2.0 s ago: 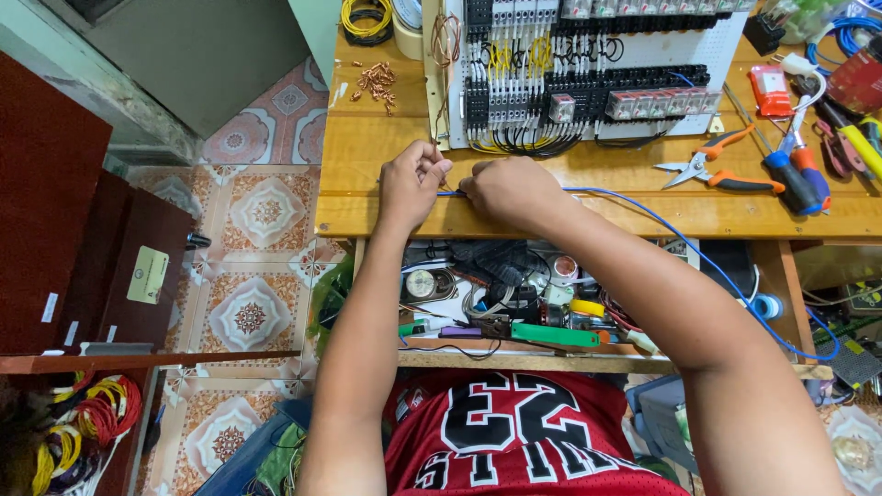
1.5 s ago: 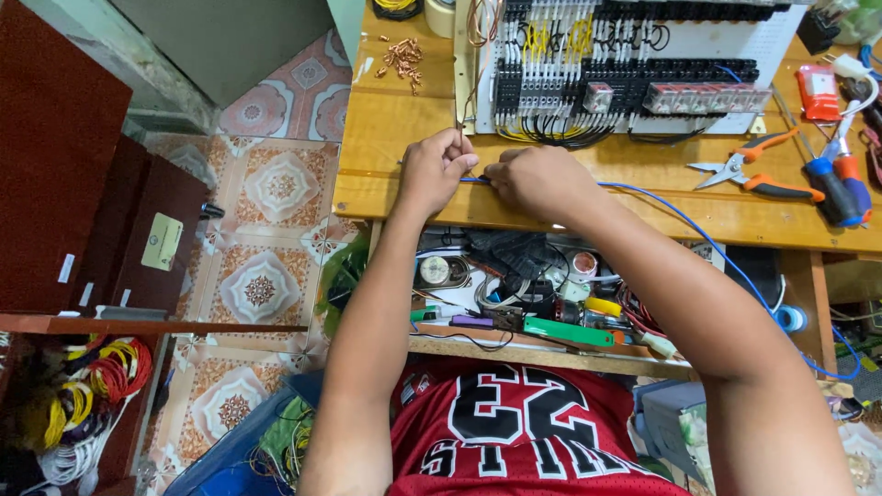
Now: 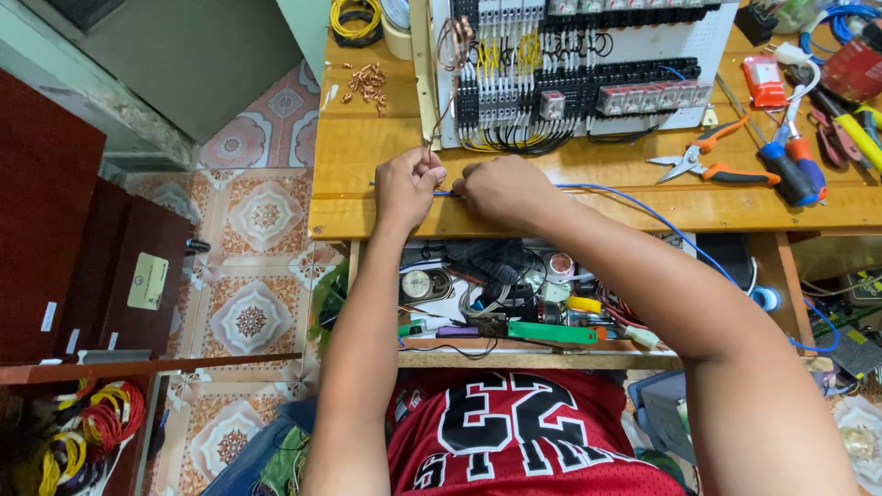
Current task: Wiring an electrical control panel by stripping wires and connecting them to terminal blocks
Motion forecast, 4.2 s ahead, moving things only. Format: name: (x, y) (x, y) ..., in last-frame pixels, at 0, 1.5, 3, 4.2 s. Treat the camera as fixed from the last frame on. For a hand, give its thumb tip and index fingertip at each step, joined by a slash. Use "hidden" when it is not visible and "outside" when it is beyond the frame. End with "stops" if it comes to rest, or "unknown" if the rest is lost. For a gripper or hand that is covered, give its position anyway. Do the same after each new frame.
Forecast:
blue insulated wire: (579, 186) (590, 187) (604, 195) (593, 200)
coiled bare copper wire: (456, 44) (472, 55) (517, 104) (505, 66)
right hand: (460, 195)/(476, 194) (471, 197)/(481, 193) (476, 195)/(486, 193) (485, 207)/(486, 204)

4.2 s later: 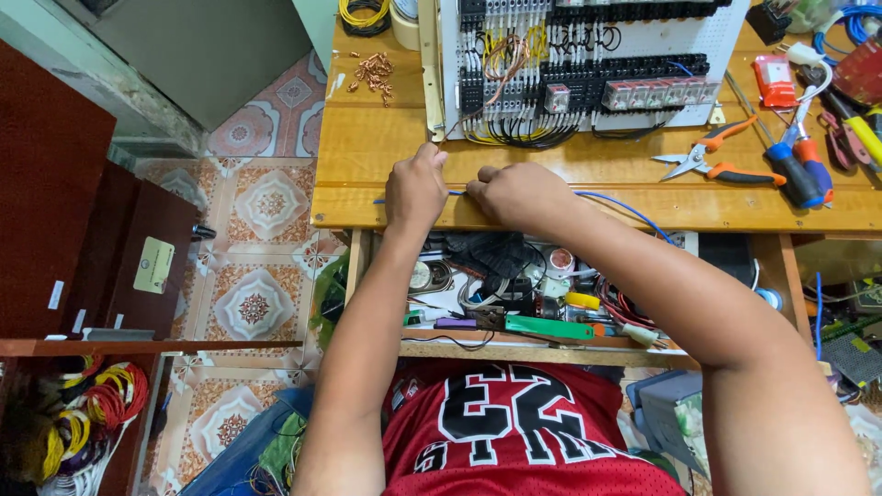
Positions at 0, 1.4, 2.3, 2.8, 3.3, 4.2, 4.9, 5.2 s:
blue insulated wire: (595, 196) (462, 195) (502, 212) (525, 206) (532, 209) (498, 216) (481, 206) (473, 203)
silver utility knife: hidden (475, 198) (538, 192) (573, 189) (583, 191) (555, 214) (527, 237) (523, 227)
coiled bare copper wire: (511, 58) (567, 131) (651, 134) (711, 77) (735, 51) (607, 98) (539, 21) outside
left hand: (441, 156)/(436, 167) (452, 181)/(454, 179) (496, 188)/(487, 188) (506, 187)/(505, 191) (513, 193)/(510, 200) (470, 165)/(466, 175) (438, 156)/(442, 166) (409, 149)/(413, 158)
right hand: (487, 200)/(488, 197) (483, 204)/(487, 197) (507, 159)/(510, 103) (564, 128)/(576, 71) (594, 112)/(612, 61) (502, 201)/(507, 146) (507, 257)/(494, 207) (501, 241)/(498, 220)

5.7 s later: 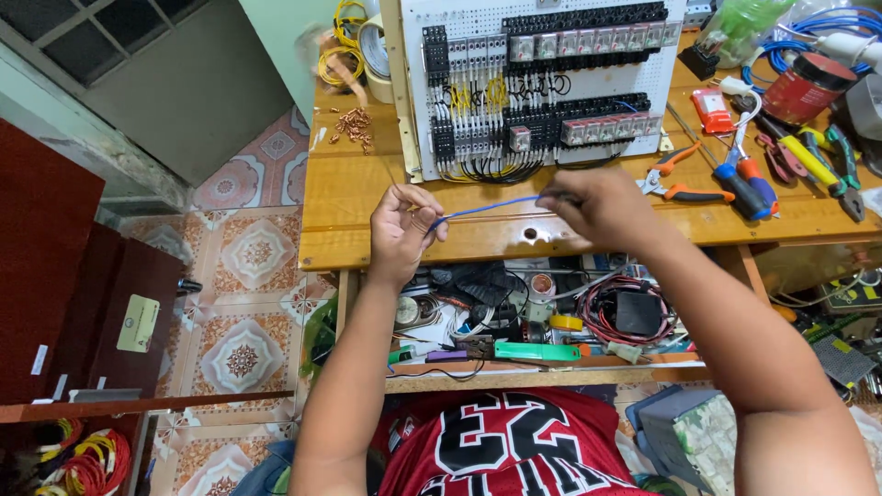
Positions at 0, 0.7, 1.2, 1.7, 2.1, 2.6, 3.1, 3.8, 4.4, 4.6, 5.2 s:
blue insulated wire: (496, 205) (475, 217) (465, 219) (447, 226) (438, 232) (437, 232) (434, 233) (433, 232) (430, 232) stops
silver utility knife: (558, 196) (516, 211) (509, 216) (474, 226) (460, 232) (455, 235) (454, 230) (537, 234) (537, 239) (538, 239) (539, 230)
coiled bare copper wire: (338, 66) (387, 99) (411, 95) (422, 85) (412, 89) (420, 88) (426, 89) (413, 89) (418, 89) stops
left hand: (433, 202)/(425, 205) (422, 206)/(416, 205) (418, 210)/(414, 210) stops
right hand: (546, 206)/(550, 201) (516, 222)/(516, 207) (512, 232)/(508, 209) (473, 237)/(475, 224) (456, 244)/(458, 227) (450, 244)/(457, 232) (454, 239)/(447, 223) (450, 236)/(451, 229) stops

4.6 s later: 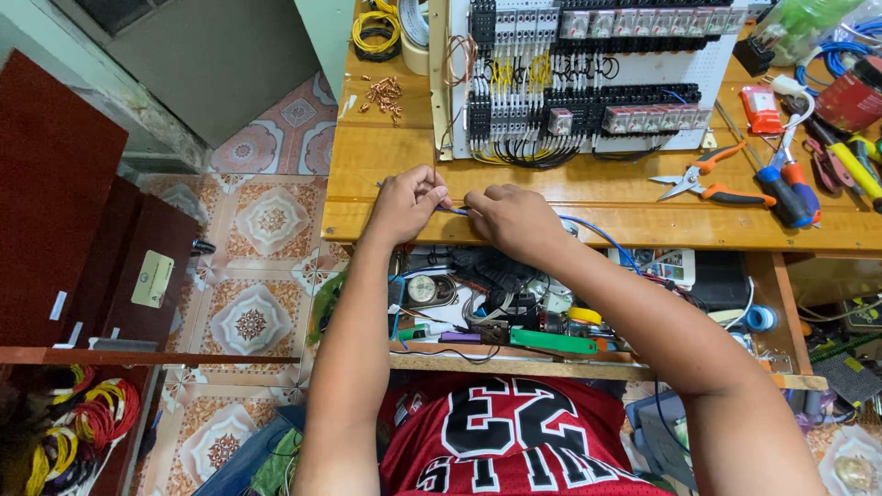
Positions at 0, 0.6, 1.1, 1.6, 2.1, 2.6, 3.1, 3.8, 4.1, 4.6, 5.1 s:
silver utility knife: (568, 227) (570, 218) (565, 226) (563, 222) (563, 222) (567, 227) (570, 226) (573, 222) (575, 218) (579, 211) (508, 201)
coiled bare copper wire: (460, 61) (461, 64) (463, 64) (464, 56) (463, 57) (411, 93) (347, 119) (383, 121) (402, 111) (409, 122) (381, 123)
left hand: (445, 190)/(448, 192) (444, 191)/(446, 191) (445, 191)/(447, 185) (447, 190)/(448, 185) (444, 188)/(447, 180) (432, 196)/(432, 191) (387, 154)/(379, 143) (429, 174)/(420, 166) (446, 188)/(433, 181) (440, 223)/(438, 208) (447, 212)/(446, 204)

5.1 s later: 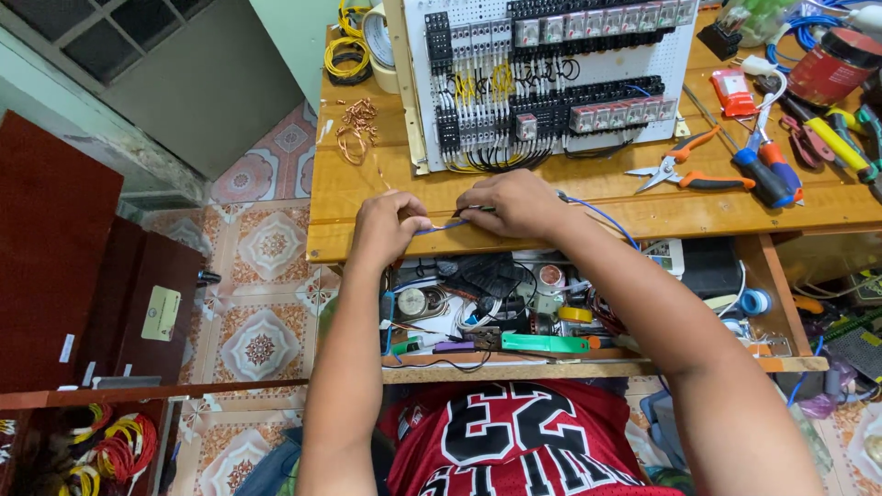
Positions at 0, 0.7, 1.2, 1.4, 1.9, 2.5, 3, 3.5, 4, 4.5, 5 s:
silver utility knife: (482, 208) (476, 209) (465, 212) (550, 203) (546, 201) (542, 203) (543, 197) (546, 191) (547, 188) (555, 189) (559, 205)
coiled bare copper wire: (354, 143) (359, 120) (328, 158) (326, 158) (328, 156) (328, 155) (331, 152) (335, 147) stops

